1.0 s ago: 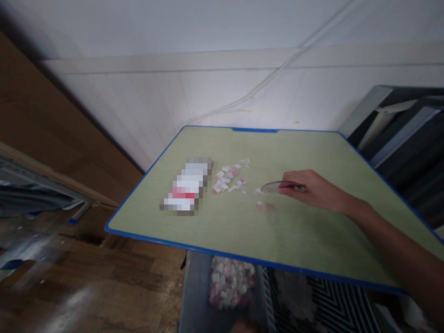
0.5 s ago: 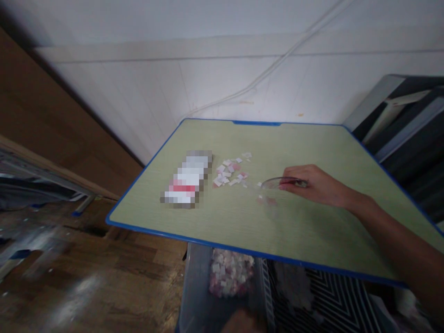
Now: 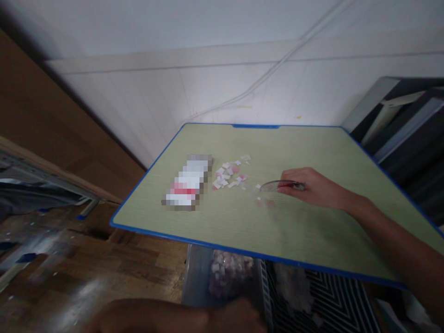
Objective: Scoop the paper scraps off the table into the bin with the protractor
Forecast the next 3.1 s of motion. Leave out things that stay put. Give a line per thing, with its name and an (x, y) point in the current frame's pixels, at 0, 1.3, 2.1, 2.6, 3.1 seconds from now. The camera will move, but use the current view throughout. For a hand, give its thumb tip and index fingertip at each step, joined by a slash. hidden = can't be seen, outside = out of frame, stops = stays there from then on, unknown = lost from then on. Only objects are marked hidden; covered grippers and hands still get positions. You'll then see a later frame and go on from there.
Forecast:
left hand: outside (215, 273)/(227, 267) (249, 234)/(254, 224) (229, 296)/(226, 301) unknown

